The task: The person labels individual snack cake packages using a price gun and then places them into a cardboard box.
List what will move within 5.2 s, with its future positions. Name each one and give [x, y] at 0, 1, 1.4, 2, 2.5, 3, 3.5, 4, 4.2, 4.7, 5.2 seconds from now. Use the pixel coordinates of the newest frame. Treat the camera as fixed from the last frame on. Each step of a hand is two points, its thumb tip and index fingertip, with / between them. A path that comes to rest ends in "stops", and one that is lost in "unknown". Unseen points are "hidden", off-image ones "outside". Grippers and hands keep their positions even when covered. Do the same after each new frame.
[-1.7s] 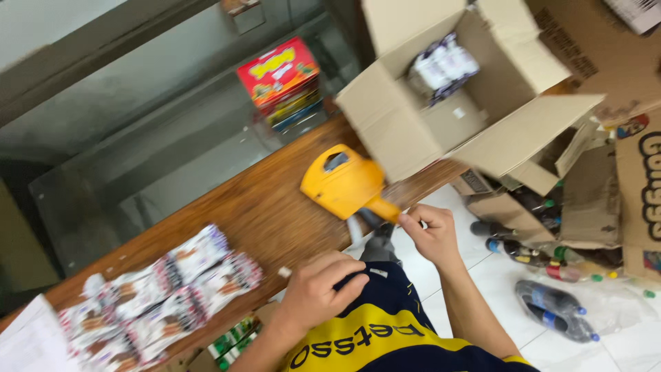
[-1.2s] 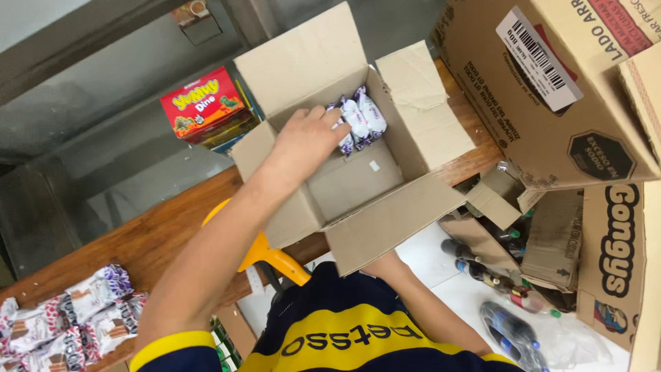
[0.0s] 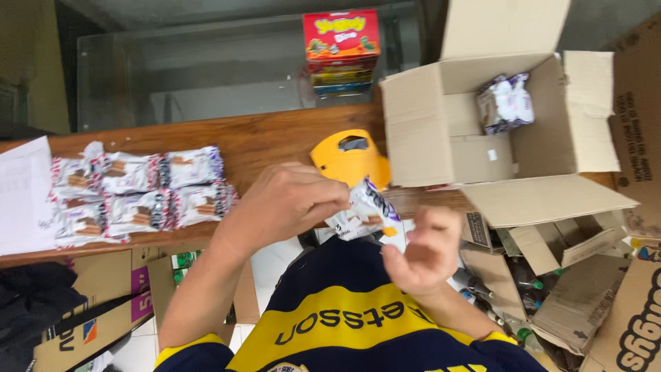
white and purple snack cake package: [366, 215] [272, 240] [305, 228] [323, 219] [290, 210] [267, 204] [257, 203] [246, 203] [255, 199] [315, 207] [351, 220]
left hand: [346, 204]/[345, 207] [261, 228]/[270, 224] [290, 226]/[300, 221] [310, 214]/[309, 214] [157, 182]/[153, 180] [90, 154]/[100, 149] [110, 153]/[118, 153] [97, 143]/[107, 147] [62, 122]/[81, 118] [307, 221]/[295, 203] [338, 226]/[332, 219]
right hand: [383, 248]/[413, 237] [288, 231]/[285, 217] [326, 202]/[330, 223] [340, 192]/[347, 212] [311, 181]/[315, 196] [295, 183]/[292, 196] [286, 183]/[281, 195] [276, 185]/[270, 190] [279, 186]/[280, 173] [332, 215]/[340, 206] [365, 223]/[377, 220]

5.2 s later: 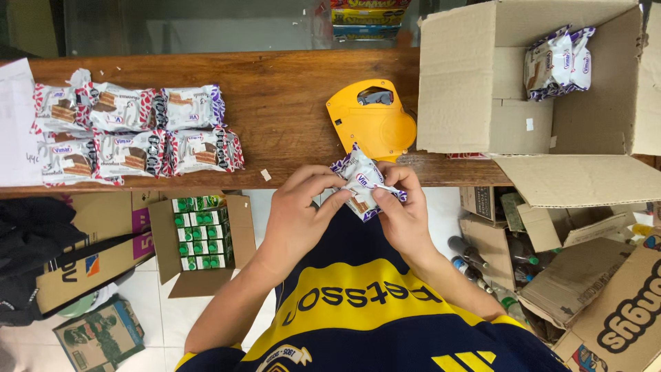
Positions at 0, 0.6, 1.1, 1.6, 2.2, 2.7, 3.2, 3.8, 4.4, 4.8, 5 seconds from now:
white and purple snack cake package: [365, 184] [360, 188] [358, 189] [360, 189] [348, 199] [355, 206] [347, 200] [345, 200] [339, 200] [343, 198] [345, 195]
left hand: [349, 190]/[344, 182] [340, 192]/[341, 187] [338, 190]/[339, 186] [338, 195]/[337, 188] [330, 202]/[332, 195] [348, 212]/[335, 199] [334, 208]/[327, 204] [331, 209]/[333, 210] [325, 209]/[329, 211] [324, 206]/[329, 208] [327, 203]/[308, 185]
right hand: [378, 188]/[391, 186] [375, 192]/[390, 192] [374, 193]/[388, 194] [374, 191]/[386, 190] [367, 209]/[383, 206] [359, 201]/[363, 188] [352, 206]/[368, 209] [343, 214]/[363, 219] [348, 214]/[364, 217] [357, 209]/[373, 212] [370, 192]/[378, 194]

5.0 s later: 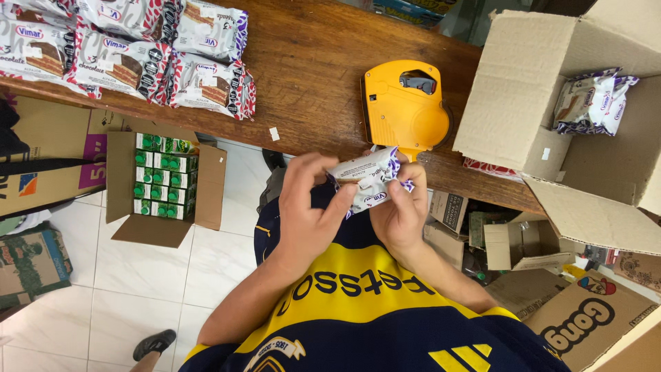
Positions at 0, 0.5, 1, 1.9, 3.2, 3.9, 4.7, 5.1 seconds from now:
yellow price gun: [406, 106] [406, 106] [404, 105] [363, 222] [371, 196] [389, 149] [374, 106] [374, 106]
white and purple snack cake package: [368, 180] [331, 174] [326, 163] [337, 153] [319, 140] [282, 141] [185, 81] [190, 71]
left hand: [351, 183]/[333, 159] [337, 178]/[328, 158] [312, 153]/[316, 145] [322, 156]/[323, 143] [305, 147]/[307, 128] [277, 143]/[260, 111] [163, 75]/[165, 49] [175, 55]/[184, 20]
right hand: [393, 183]/[398, 186] [397, 172]/[414, 171] [383, 172]/[426, 153] [373, 236]/[378, 207] [358, 224]/[366, 204] [377, 191]/[385, 172] [377, 150]/[387, 154] [187, 94]/[197, 50]

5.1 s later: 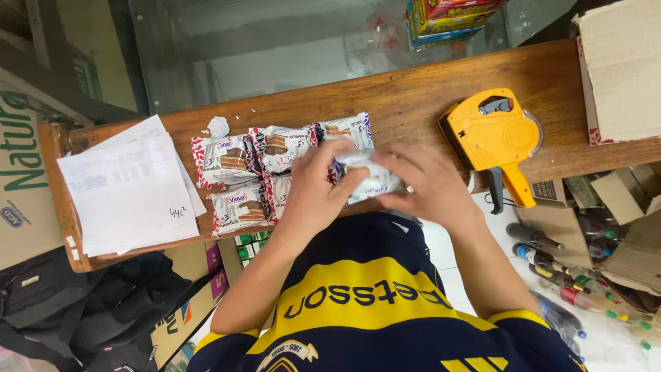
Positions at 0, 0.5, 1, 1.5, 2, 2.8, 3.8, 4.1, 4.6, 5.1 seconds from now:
white and purple snack cake package: [365, 176] [347, 140] [342, 139] stops
white and purple snack cake package: outside outside outside outside outside outside [457, 207] [448, 206] [458, 200] [461, 188]
left hand: [368, 171]/[354, 142] [310, 191]/[291, 163] [368, 199]/[355, 176] [612, 170]/[608, 158] outside outside [467, 229]/[473, 215] [457, 228]/[454, 218] [469, 216]/[474, 214] [464, 204]/[468, 203]
right hand: [371, 193]/[373, 159] [352, 162]/[349, 117] [425, 161]/[431, 143] [559, 169]/[561, 180] [592, 163]/[597, 172] [634, 213]/[631, 211] [461, 229]/[469, 192] [454, 226]/[461, 193] [467, 212]/[467, 183] [470, 207]/[473, 175]

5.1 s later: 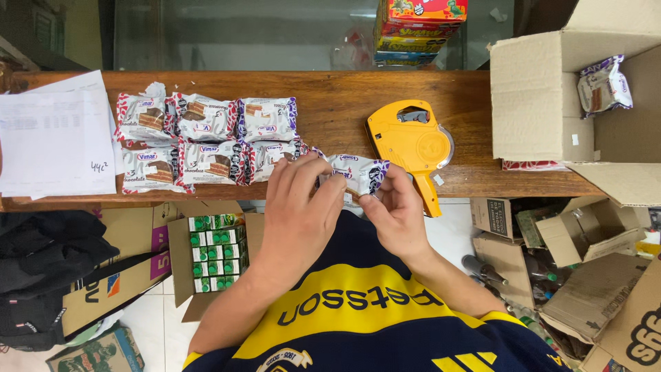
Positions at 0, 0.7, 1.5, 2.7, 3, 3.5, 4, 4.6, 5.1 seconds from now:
white and purple snack cake package: [354, 176] [356, 178] [366, 171] [358, 159] [364, 168] [388, 168] [416, 171] [443, 175] [433, 178]
left hand: [340, 183]/[342, 181] [342, 186]/[343, 178] [357, 182]/[354, 167] [331, 178]/[332, 187] [330, 188]/[330, 187] [325, 184]/[333, 175] [332, 190]/[332, 177] [341, 196]/[339, 188] [342, 197]/[340, 188]
right hand: [361, 195]/[368, 165] [363, 201]/[371, 170] [374, 193]/[377, 168] [365, 186]/[372, 161] [378, 185]/[384, 163] [400, 186]/[406, 163] [424, 188]/[431, 164] [449, 190]/[455, 167] [440, 191]/[443, 167]

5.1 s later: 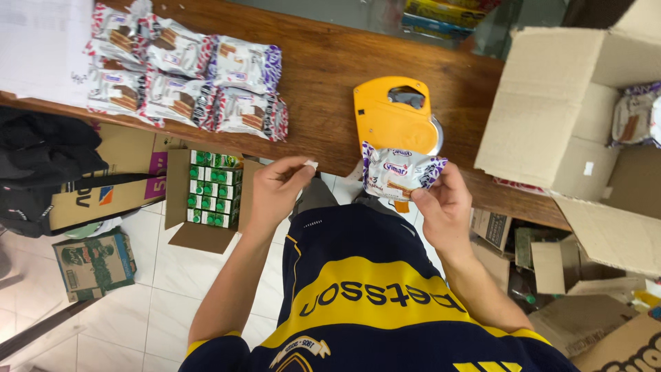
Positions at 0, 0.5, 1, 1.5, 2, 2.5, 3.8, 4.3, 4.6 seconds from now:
white and purple snack cake package: [401, 173] [356, 142] [357, 126] [351, 109] [365, 121] [339, 129] [431, 182] [425, 174] [402, 167]
left hand: [313, 168]/[312, 158] [160, 22]/[163, 22] [140, 2]/[148, 6] [144, 24]/[164, 31] [134, 4]/[142, 13] outside [416, 197]/[404, 197] [398, 205]/[389, 204] [366, 193]/[358, 170]
right hand: [413, 188]/[425, 162] [366, 159]/[380, 134] [356, 149]/[374, 128] [351, 130]/[374, 110] [366, 147]/[384, 126] [346, 147]/[368, 128] [434, 202]/[448, 179] [435, 196]/[451, 174] [416, 189]/[431, 165]

